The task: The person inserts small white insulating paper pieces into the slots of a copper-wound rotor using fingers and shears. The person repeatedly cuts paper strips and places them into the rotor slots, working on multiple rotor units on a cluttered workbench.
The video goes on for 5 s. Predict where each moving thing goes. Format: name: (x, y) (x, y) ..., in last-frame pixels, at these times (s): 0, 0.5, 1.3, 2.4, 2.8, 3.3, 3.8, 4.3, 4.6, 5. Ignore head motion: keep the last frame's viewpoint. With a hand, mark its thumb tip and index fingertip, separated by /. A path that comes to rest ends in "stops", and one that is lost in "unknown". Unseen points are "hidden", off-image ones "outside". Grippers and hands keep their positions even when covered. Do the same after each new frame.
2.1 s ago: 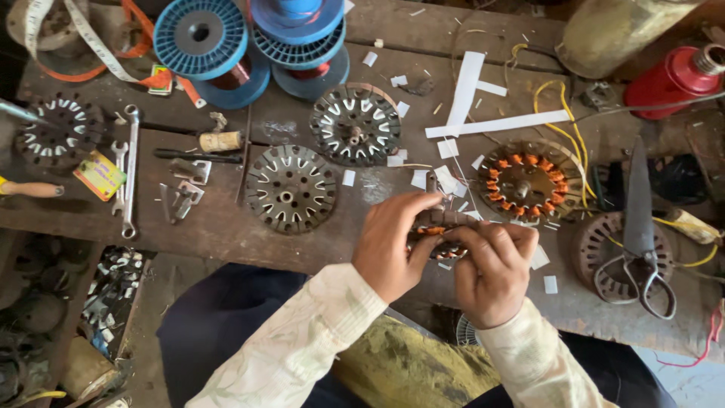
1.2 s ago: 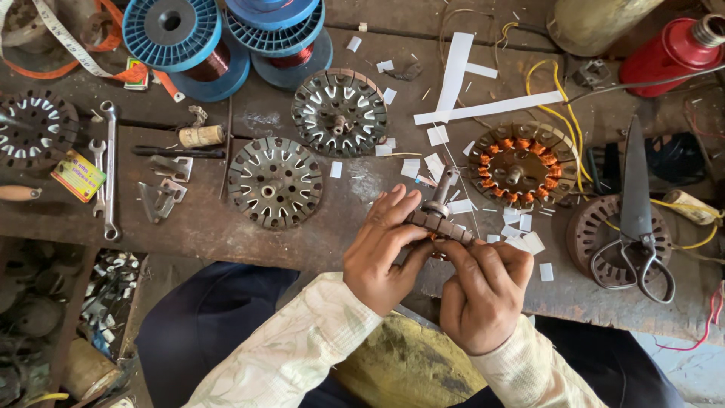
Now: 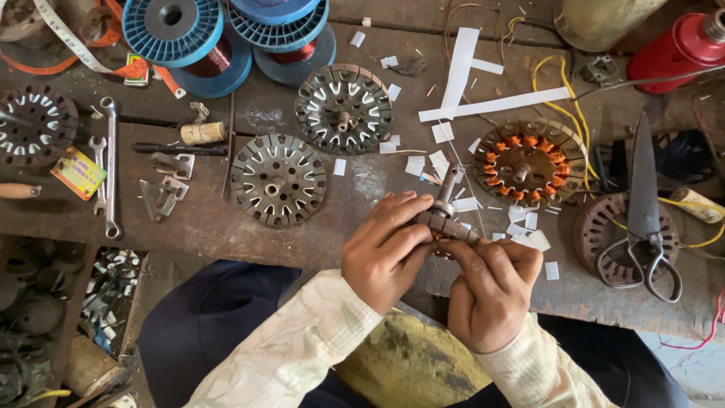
large metal shears: (643, 219) (643, 219) (643, 219) (643, 219) (643, 219) (643, 219) (643, 219) (627, 209) (623, 206) outside
small white insulating paper piece: hidden hidden hidden hidden hidden (473, 212) (503, 256) (510, 238) (508, 227) (492, 203)
left hand: (431, 242)/(425, 232) (433, 238)/(422, 230) (431, 236)/(425, 229) (428, 228)/(426, 220) (421, 211)/(422, 201) (425, 216)/(418, 204) (486, 266)/(498, 250) (493, 236)/(507, 234) (497, 227)/(507, 211) (479, 209)/(483, 198)
right hand: (470, 277)/(452, 240) (468, 273)/(449, 238) (471, 272)/(450, 238) (472, 248)/(452, 225) (465, 225)/(447, 203) (484, 222)/(488, 210) (508, 270)/(508, 262) (633, 230)/(656, 215) (604, 245)/(649, 219) (651, 284)/(678, 242)

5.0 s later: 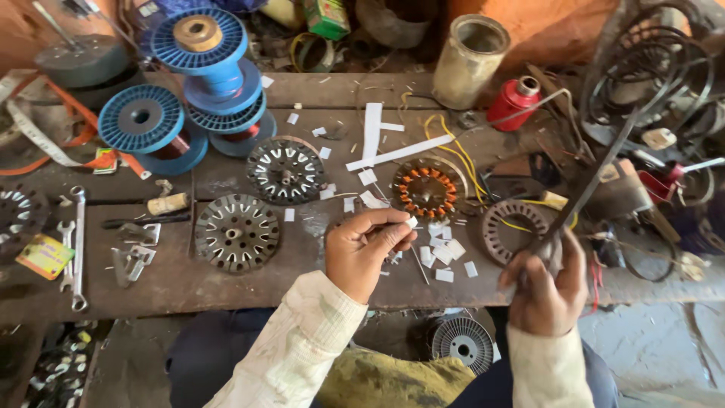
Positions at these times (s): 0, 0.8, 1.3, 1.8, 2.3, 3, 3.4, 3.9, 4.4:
large metal shears: (578, 204) (404, 262) (409, 263) (521, 211) (522, 213) (515, 211) stops
small white insulating paper piece: (411, 222) (382, 205) (384, 206) (368, 215) (384, 208) (416, 232) hidden hidden hidden
left hand: (402, 229)/(404, 219) (374, 209)/(373, 200) (375, 209)/(376, 203) (366, 215)/(369, 194) (379, 210)/(377, 194) (408, 237)/(410, 230) (403, 263)/(404, 255) (348, 267)/(350, 260) (328, 245)/(328, 244)
right hand: (537, 262)/(549, 229) (404, 321)/(389, 276) (406, 321)/(394, 281) (488, 247)/(509, 217) (515, 244)/(547, 226) (447, 258)/(459, 235) (409, 277)/(417, 264) (388, 280)/(393, 274) (366, 262)/(369, 259)

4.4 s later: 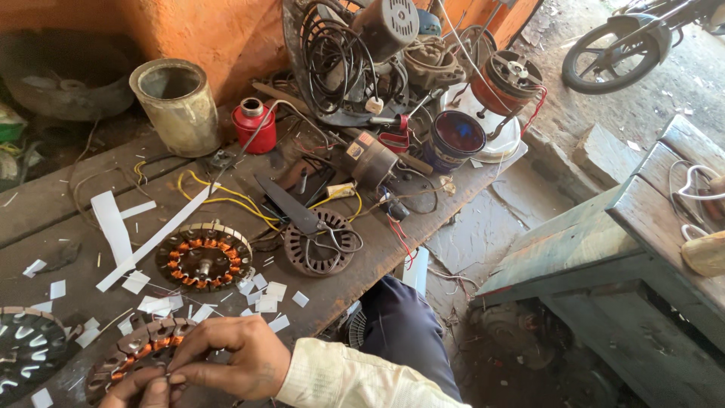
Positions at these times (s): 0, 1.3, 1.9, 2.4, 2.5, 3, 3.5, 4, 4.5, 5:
copper-wound rotor with shaft: (147, 362) (147, 362) (147, 362) (147, 362) (147, 362) (151, 369) (149, 384) (153, 382) (160, 377) (163, 376)
small white insulating paper piece: hidden (191, 371) (187, 373) (236, 340) (234, 341) (224, 346) (212, 352) (214, 355) (220, 349) (221, 349)
left hand: (164, 364)/(167, 360) (180, 375)/(186, 366) (181, 377)/(175, 372) (97, 370)/(64, 367) (108, 368)/(71, 361) (191, 356)/(156, 336) (204, 374)/(181, 352) (210, 368)/(189, 348) (216, 365)/(195, 344) (220, 364)/(197, 344)
right hand: (183, 378)/(186, 372) (212, 378)/(205, 372) (202, 379)/(202, 368) (236, 348)/(234, 339) (237, 348)/(231, 341) (254, 326)/(244, 314) (226, 347)/(216, 349) (232, 348)/(216, 352) (236, 339)/(224, 343) (237, 349)/(220, 347)

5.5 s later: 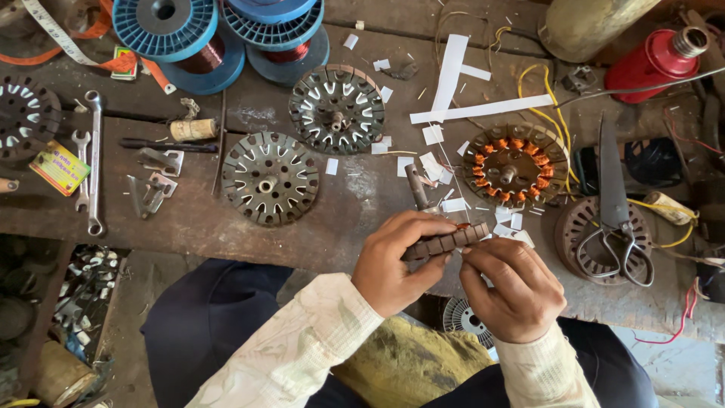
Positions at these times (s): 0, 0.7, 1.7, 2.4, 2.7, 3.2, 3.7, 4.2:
copper-wound rotor with shaft: (445, 241) (445, 242) (412, 240) (417, 225) (416, 225) (419, 216) (416, 203) (415, 213)
small white insulating paper piece: (462, 250) (457, 251) (444, 273) (441, 257) (429, 246) (434, 241) (439, 236) (444, 231)
left hand: (443, 258)/(449, 228) (442, 256)/(447, 227) (397, 224)/(416, 186) (400, 212)/(412, 206) (404, 214)/(415, 206) (406, 219)/(409, 204) (404, 216)/(408, 204) (398, 228)/(407, 218)
right hand: (470, 255)/(472, 250) (465, 257)/(464, 257) (448, 277)/(457, 273) (445, 257)/(453, 241) (433, 249)/(434, 235) (433, 241)/(433, 221) (428, 234)/(429, 210) (451, 236)/(462, 228)

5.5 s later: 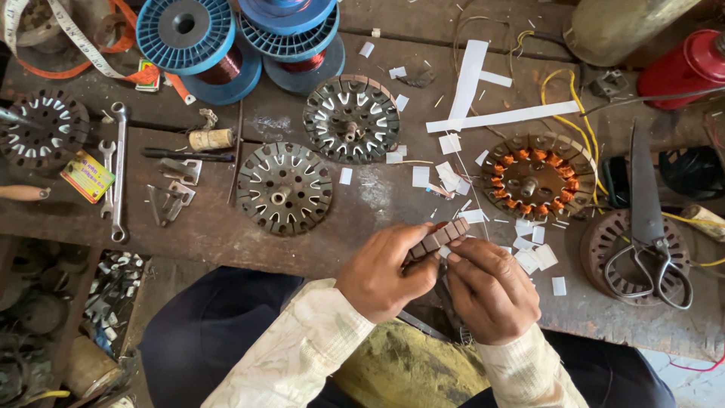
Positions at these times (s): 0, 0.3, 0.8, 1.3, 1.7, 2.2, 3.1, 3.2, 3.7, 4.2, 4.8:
copper-wound rotor with shaft: (433, 241) (435, 242) (435, 242) (435, 242) (435, 242) (437, 242) (438, 250) (437, 245) (416, 244) (408, 245) (407, 243)
small white insulating paper piece: (444, 252) (446, 253) (447, 254) (447, 254) (448, 254) (448, 253) (436, 253) (434, 253) (427, 254) (414, 255) (410, 253)
left hand: (435, 269)/(426, 266) (440, 268)/(427, 270) (439, 267)/(424, 270) (438, 269)/(421, 272) (437, 268)/(422, 270) (439, 270)/(423, 272) (437, 271)/(429, 266) (436, 264)/(428, 254) (423, 261)/(418, 220) (411, 262)/(404, 215) (404, 257)/(401, 219)
right hand: (453, 259)/(457, 255) (449, 263)/(455, 258) (450, 263)/(456, 259) (451, 264)/(458, 265) (450, 262)/(459, 265) (451, 262)/(454, 260) (461, 273)/(455, 257) (460, 268)/(454, 255) (444, 265)/(452, 229) (419, 270)/(433, 227) (413, 261)/(428, 226)

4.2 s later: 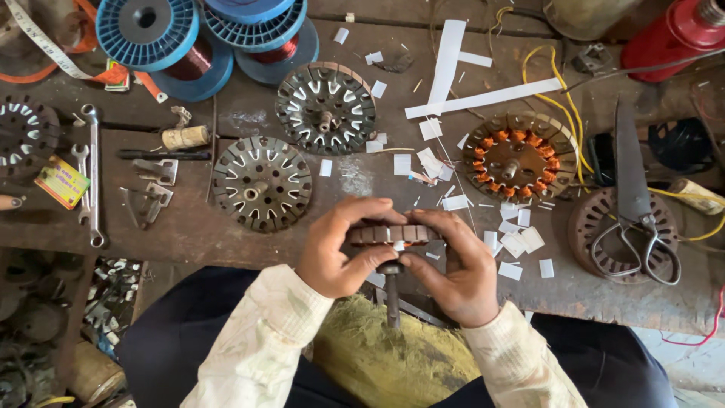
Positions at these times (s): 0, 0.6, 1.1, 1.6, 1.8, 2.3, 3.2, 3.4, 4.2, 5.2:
copper-wound rotor with shaft: (392, 235) (391, 233) (396, 236) (396, 212) (397, 208) (402, 217) (427, 270) (427, 273) (426, 267) (408, 232)
left hand: (396, 252)/(386, 205) (389, 247)/(383, 209) (399, 250)/(394, 218) (397, 223)/(394, 188) (403, 220)/(397, 181) (412, 232)/(411, 188) (445, 297)/(432, 276) (444, 306)/(436, 284) (446, 296)/(446, 265) (408, 246)/(403, 210)
right hand: (405, 259)/(417, 215) (399, 251)/(412, 215) (413, 250)/(421, 226) (422, 223)/(439, 196) (425, 223)/(418, 208) (438, 231)/(420, 216) (462, 278)/(477, 258) (464, 285)/(477, 266) (456, 275)/(475, 252) (431, 239)/(427, 235)

